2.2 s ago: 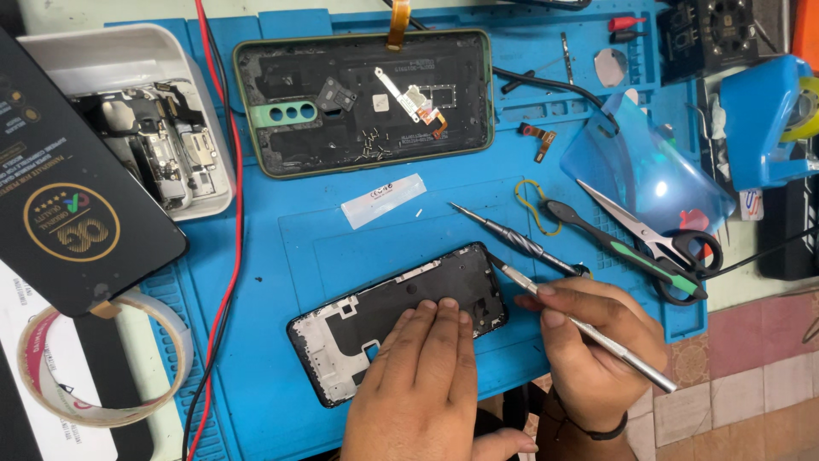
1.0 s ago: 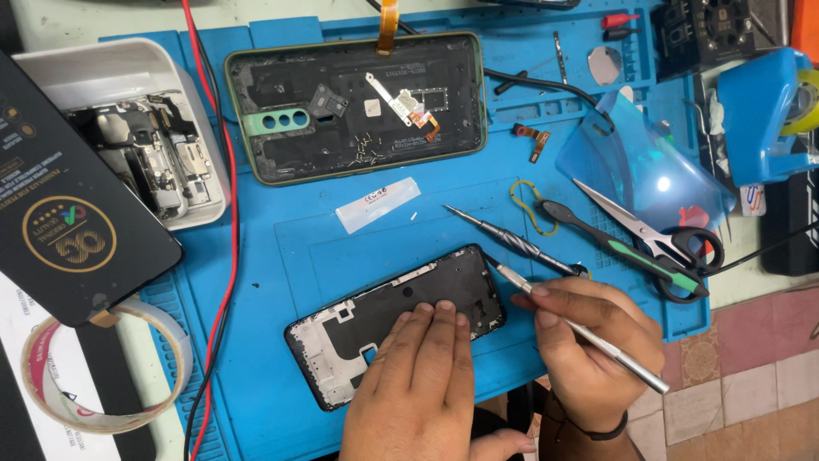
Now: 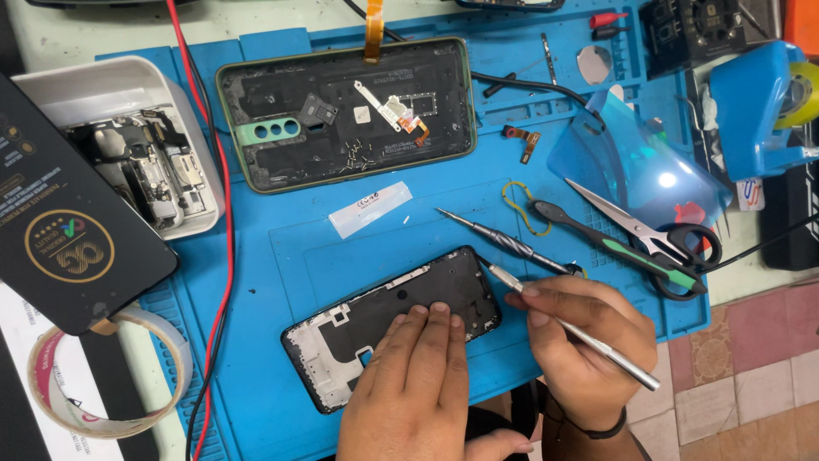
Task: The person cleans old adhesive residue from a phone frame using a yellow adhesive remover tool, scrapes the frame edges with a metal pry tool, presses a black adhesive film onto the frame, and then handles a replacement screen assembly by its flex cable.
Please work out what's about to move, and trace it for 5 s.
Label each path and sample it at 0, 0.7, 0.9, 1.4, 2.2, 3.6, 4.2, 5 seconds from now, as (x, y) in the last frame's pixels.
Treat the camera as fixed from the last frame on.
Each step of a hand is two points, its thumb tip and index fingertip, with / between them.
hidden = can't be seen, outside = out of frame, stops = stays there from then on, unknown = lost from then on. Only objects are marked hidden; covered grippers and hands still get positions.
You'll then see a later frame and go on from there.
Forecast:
silver craft knife: (569, 325) (565, 327) (567, 330) (572, 318) (575, 302) (565, 321) (569, 309) (569, 308)
right hand: (535, 303)/(537, 291) (531, 302)/(533, 290) (532, 308)/(539, 294) (529, 293)/(545, 284) (541, 278)/(547, 275) (528, 288)/(542, 286) (531, 282)/(538, 278) (529, 284)/(538, 278)

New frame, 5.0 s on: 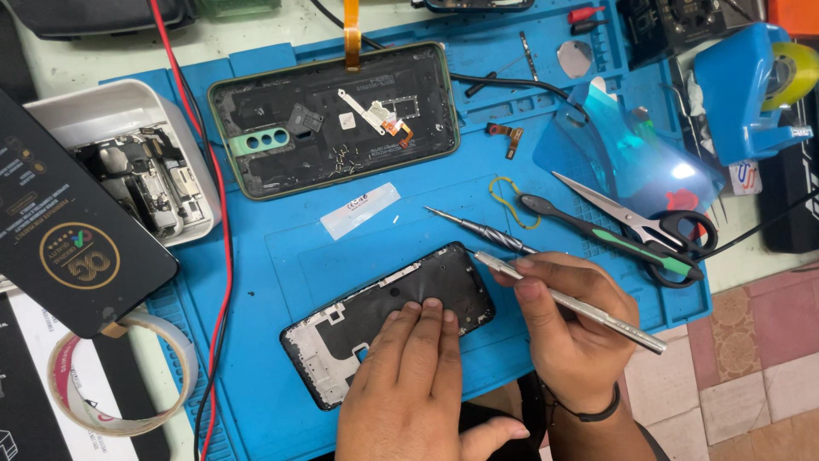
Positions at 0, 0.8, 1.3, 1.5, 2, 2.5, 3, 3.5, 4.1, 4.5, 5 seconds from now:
silver craft knife: (566, 300) (570, 302) (566, 299) (564, 298) (672, 232) (604, 190) stops
curved metal tweezers: hidden hidden hidden hidden hidden hidden (668, 97) (711, 118) (585, 208) (493, 274) (488, 259)
left hand: (520, 435)/(441, 320) (522, 433)/(440, 321) (522, 433)/(440, 322) (520, 430)/(439, 322) (514, 433)/(435, 320) (497, 423)/(424, 308) (499, 426)/(432, 302) (504, 424)/(435, 306) (512, 430)/(440, 310) (525, 437)/(444, 313) (526, 441)/(450, 315)
right hand: (522, 277)/(531, 270) (534, 278)/(541, 275) (527, 273)/(531, 271) (526, 275)/(528, 271) (622, 286)/(654, 203) (650, 190)/(642, 170) (670, 140)/(682, 125) (715, 116)/(731, 89) (642, 242)/(653, 219) (518, 289)/(513, 276) (506, 273)/(510, 269)

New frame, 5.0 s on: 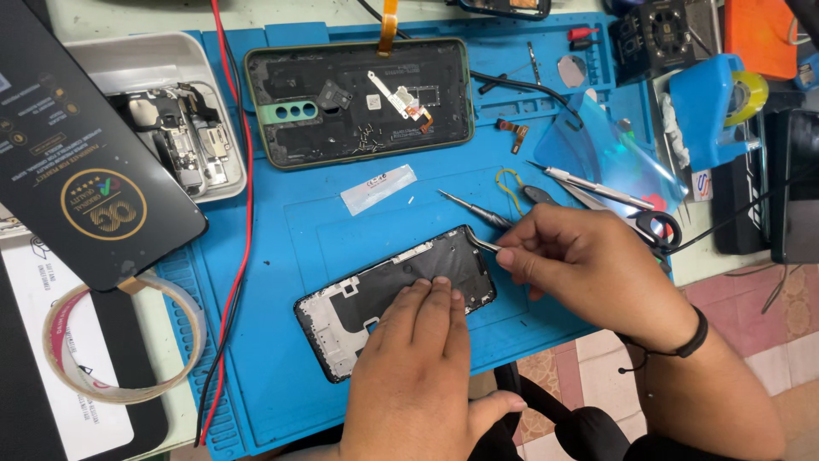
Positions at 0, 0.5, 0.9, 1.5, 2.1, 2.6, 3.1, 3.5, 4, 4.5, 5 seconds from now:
silver craft knife: (594, 188) (594, 188) (594, 188) (594, 188) (594, 188) (576, 184) (589, 171) (543, 237) (536, 239) (520, 246) hidden
curved metal tweezers: (489, 246) (488, 247) (491, 243) (517, 242) (672, 135) (666, 137) (659, 139) stops
left hand: (520, 414)/(450, 298) (522, 413)/(450, 296) (524, 414)/(450, 299) (523, 418)/(449, 298) (510, 408)/(445, 292) (508, 398)/(443, 296) (509, 399)/(447, 297) (515, 400)/(462, 291) (509, 398)/(459, 285) (511, 417)/(464, 297) (517, 417)/(463, 294)
right hand: (504, 260)/(506, 258) (497, 261)/(501, 259) (502, 257)/(506, 254) (534, 256)/(536, 242) (684, 157)/(703, 144) (582, 188)/(580, 174) (597, 188)/(603, 173) (538, 247)/(537, 230) (504, 240)/(502, 225) (490, 243)/(477, 213) (485, 247)/(470, 219)

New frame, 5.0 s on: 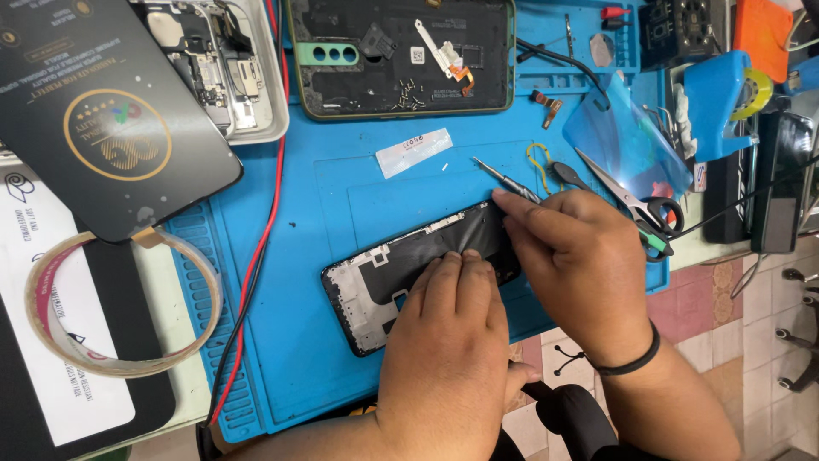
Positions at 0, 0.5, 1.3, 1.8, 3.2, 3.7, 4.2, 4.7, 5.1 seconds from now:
silver craft knife: hidden hidden (545, 241) (532, 244) (527, 254) stops
right hand: (511, 223)/(500, 193) (509, 222)/(503, 197) (513, 223)/(519, 207) (509, 220)/(516, 212) (508, 221)/(513, 210) (509, 222)/(517, 216) (504, 227)/(512, 223) stops

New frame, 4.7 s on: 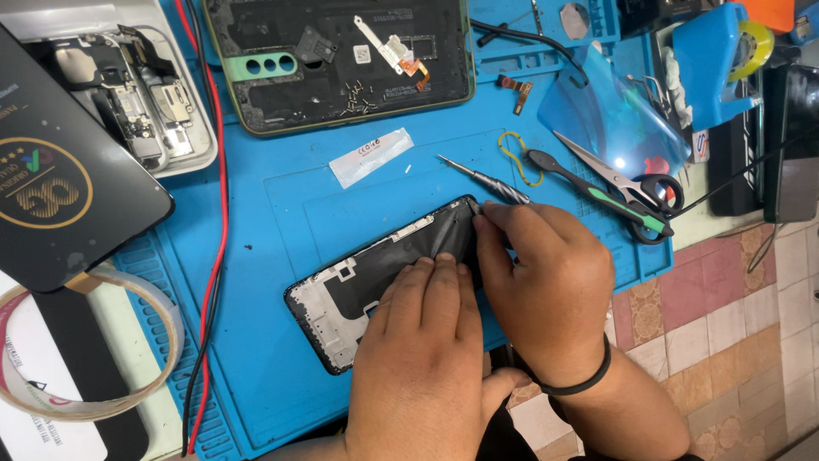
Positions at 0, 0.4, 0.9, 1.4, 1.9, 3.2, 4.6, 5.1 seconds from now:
silver craft knife: (509, 252) (511, 254) (511, 252) (512, 239) (513, 247) hidden (640, 163) (652, 169)
left hand: (527, 397)/(460, 273) (526, 395)/(459, 272) (529, 401)/(459, 274) (529, 402)/(458, 274) (530, 397)/(460, 273) (524, 395)/(459, 274) (509, 377)/(447, 275) (517, 369)/(452, 283)
right hand: (482, 218)/(490, 214) (483, 222)/(491, 218) (482, 217)/(489, 211) (483, 221)/(479, 181) (481, 219)/(473, 187) (549, 202)/(557, 172) (626, 186)/(646, 188) (510, 233)/(492, 204)

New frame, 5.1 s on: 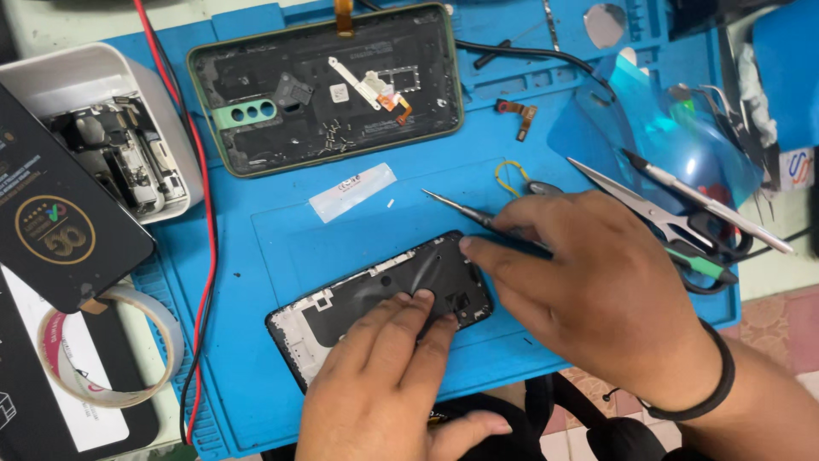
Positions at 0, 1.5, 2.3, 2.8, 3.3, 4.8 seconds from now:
left hand: (500, 424)/(442, 319) (500, 429)/(450, 324) (493, 425)/(442, 317) (476, 350)/(432, 280) outside outside
right hand: (498, 276)/(473, 246) (710, 296)/(678, 258) (615, 360)/(659, 339) (558, 272)/(578, 244) (575, 187)/(600, 169) outside/(504, 452)

